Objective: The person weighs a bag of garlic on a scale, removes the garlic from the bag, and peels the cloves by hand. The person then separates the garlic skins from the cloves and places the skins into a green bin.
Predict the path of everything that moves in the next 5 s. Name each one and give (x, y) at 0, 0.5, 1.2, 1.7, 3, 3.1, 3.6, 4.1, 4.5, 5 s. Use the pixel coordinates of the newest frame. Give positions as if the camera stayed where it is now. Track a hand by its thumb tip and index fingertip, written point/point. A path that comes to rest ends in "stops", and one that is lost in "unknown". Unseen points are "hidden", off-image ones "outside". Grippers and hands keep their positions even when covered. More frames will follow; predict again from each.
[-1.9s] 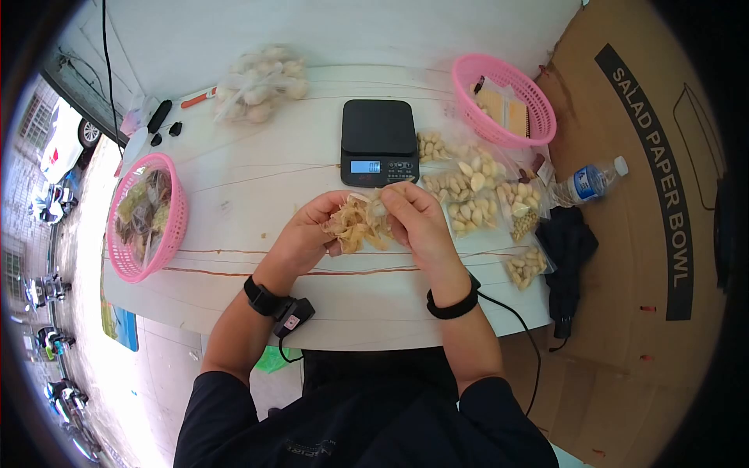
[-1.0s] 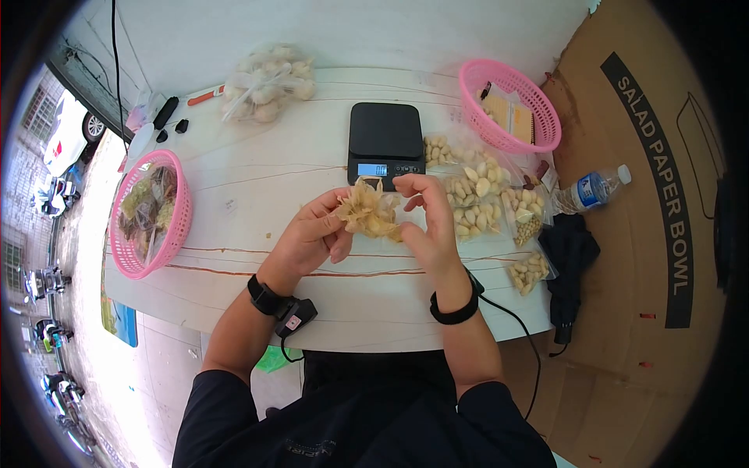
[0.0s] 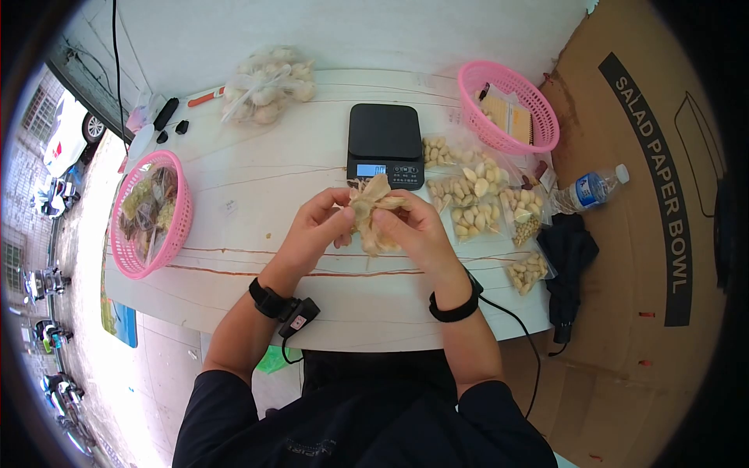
papery garlic husk: (372, 213) (362, 206) (328, 177) (190, 284) hidden hidden hidden hidden hidden hidden
left hand: (348, 203)/(359, 198) (346, 201)/(357, 205) (313, 178)/(322, 180) (175, 292)/(183, 269) (135, 306)/(136, 291) (172, 248)/(162, 219) (359, 230)/(360, 196) (343, 217)/(346, 204) (348, 236)/(346, 225) (359, 232)/(360, 213)
right hand: (376, 215)/(372, 204) (390, 195)/(378, 194) (402, 200)/(400, 191) (396, 207)/(394, 198) (390, 209)/(391, 193) (396, 204)/(400, 185) (406, 231)/(413, 209) (400, 224)/(404, 214) (398, 243)/(400, 229) (390, 238)/(392, 230)

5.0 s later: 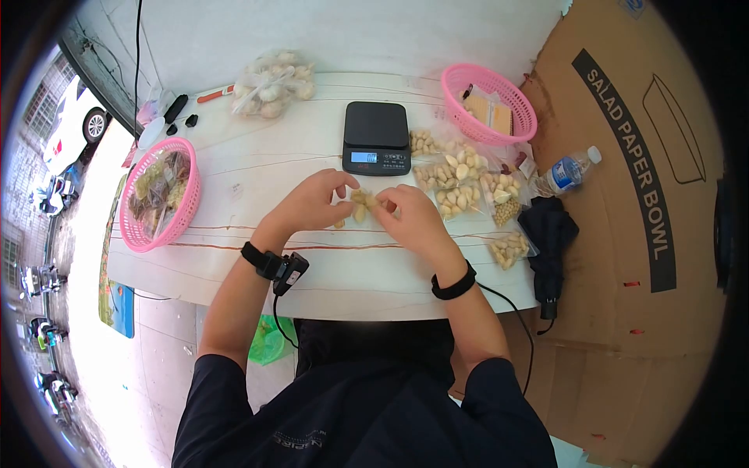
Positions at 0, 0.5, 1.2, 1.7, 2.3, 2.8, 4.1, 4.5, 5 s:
small yellowish garlic clove: hidden hidden hidden (344, 205) (350, 205) (354, 201) (333, 181) stops
left hand: (352, 205)/(353, 190) (323, 193)/(322, 194) (249, 334)/(238, 334) (258, 312)/(261, 300) (347, 205)/(350, 210) (355, 209)/(353, 205) (337, 211)/(334, 210) (237, 326)/(239, 331) (233, 333)/(232, 335)
right hand: (379, 210)/(381, 204) (374, 204)/(381, 190) (343, 221)/(337, 219) (343, 205)/(342, 203) (359, 198)/(352, 204) (361, 193)/(358, 201) (354, 193)/(350, 198) (374, 190)/(370, 190) (384, 187)/(382, 187)

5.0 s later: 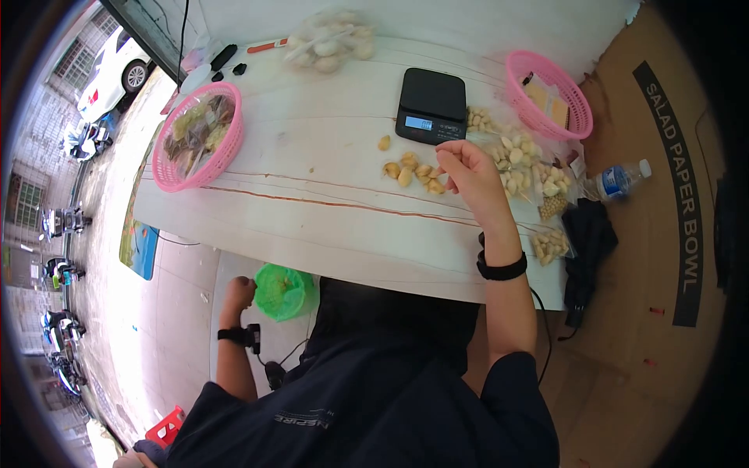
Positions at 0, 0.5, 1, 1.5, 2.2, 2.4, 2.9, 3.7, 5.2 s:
left hand: (254, 286)/(252, 288) (278, 167)/(281, 150) (383, 171)/(383, 162) (381, 155)/(378, 154) (250, 288)/(249, 287) (261, 292)/(255, 282) (278, 192)/(286, 173) (411, 159)/(410, 153) (413, 145)/(426, 146)
right hand: (440, 154)/(437, 154) (441, 165)/(442, 154) (428, 173)/(432, 166) (421, 173)/(424, 167) (417, 166)/(421, 160) (419, 169)/(423, 162) (445, 176)/(448, 165) (436, 170)/(443, 166) (431, 142)/(426, 145)

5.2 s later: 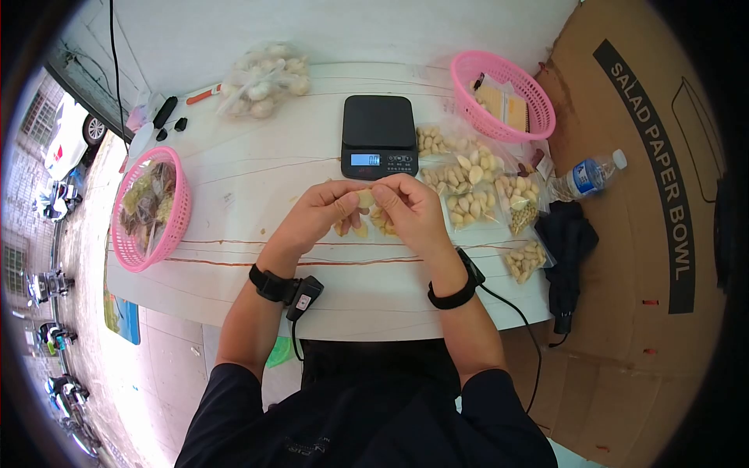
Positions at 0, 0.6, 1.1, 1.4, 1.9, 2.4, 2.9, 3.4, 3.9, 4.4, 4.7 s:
plump pale garlic clove: (365, 199) (365, 197) (366, 198) (367, 198) (368, 194) (374, 201) (374, 196) (374, 193) (367, 189) (352, 178) (362, 193)
thin strip of garlic skin: hidden hidden hidden hidden hidden hidden hidden hidden (385, 182) (400, 177) (400, 177)
left hand: (357, 195)/(373, 190) (361, 195)/(375, 190) (359, 195)/(372, 192) (358, 193)/(372, 195) (360, 193)/(372, 194) (375, 204)/(380, 196) (369, 198)/(380, 190) (367, 193)/(382, 187) (357, 189)/(374, 180) (349, 182)/(364, 171) (354, 198)/(359, 185)
right hand: (376, 189)/(372, 192) (375, 196)/(380, 193) (381, 192)/(380, 193) (381, 191)/(380, 194) (375, 195)/(380, 195) (386, 188)/(385, 192) (384, 185)/(383, 188) (391, 178)/(386, 183) (397, 175)/(392, 181) (413, 169)/(405, 175) (414, 167)/(407, 174)

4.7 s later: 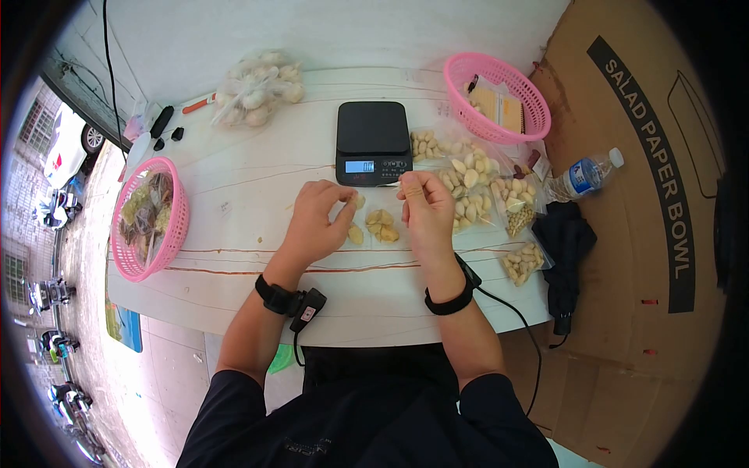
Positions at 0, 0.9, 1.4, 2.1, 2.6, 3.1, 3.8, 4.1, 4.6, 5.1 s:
thin strip of garlic skin: (393, 184) (347, 201) (234, 353) hidden hidden hidden hidden hidden hidden hidden
left hand: (349, 206)/(353, 192) (335, 207)/(331, 206) (227, 353)/(226, 361) (242, 368)/(248, 358) (375, 255)/(378, 239) (386, 241)/(387, 236) (360, 226)/(360, 226) (222, 311)/(220, 314) (258, 350)/(252, 344) (231, 354)/(235, 339)
right hand: (407, 173)/(401, 180) (381, 192)/(372, 188) (380, 210)/(391, 203) (396, 216)/(401, 211) (402, 206)/(406, 204) (404, 205)/(407, 203) (401, 209)/(405, 207) (393, 212)/(399, 209) (389, 216)/(395, 212) (386, 227)/(391, 213)

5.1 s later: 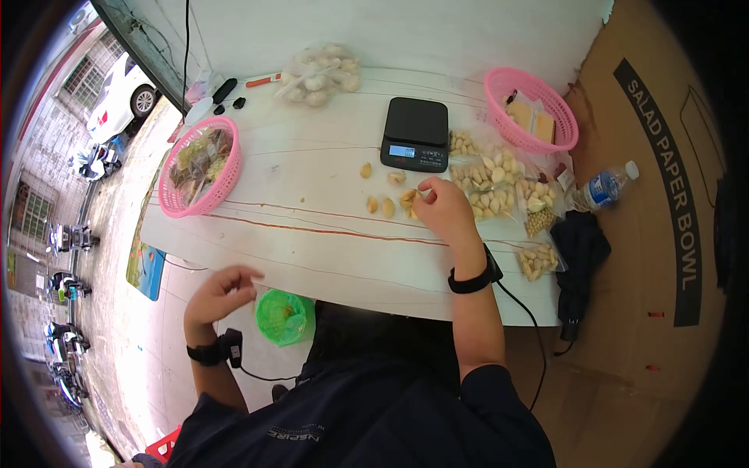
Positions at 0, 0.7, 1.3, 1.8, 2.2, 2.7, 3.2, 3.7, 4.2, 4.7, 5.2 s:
plump pale garlic clove: (396, 178) (396, 178) (401, 177) (407, 162) (400, 171) (398, 175) (397, 177) (400, 182) (398, 181) (396, 179) (399, 174)
left hand: (253, 292)/(260, 279) (382, 206)/(373, 191) (397, 183)/(395, 173) (402, 161)/(410, 160) (392, 168)/(403, 166) (390, 169)/(401, 172) (388, 167)/(399, 178) (397, 173)/(405, 179) (396, 174)/(409, 181) (385, 165)/(407, 174) (393, 164)/(410, 173)
right hand: (418, 203)/(424, 192) (402, 217)/(406, 195) (422, 193)/(424, 182) (419, 182)/(422, 171) (409, 187)/(412, 175) (404, 183)/(408, 174) (406, 187)/(407, 183) (403, 187)/(409, 186) (410, 183)/(410, 186) (421, 177)/(419, 181) (403, 179)/(404, 179)

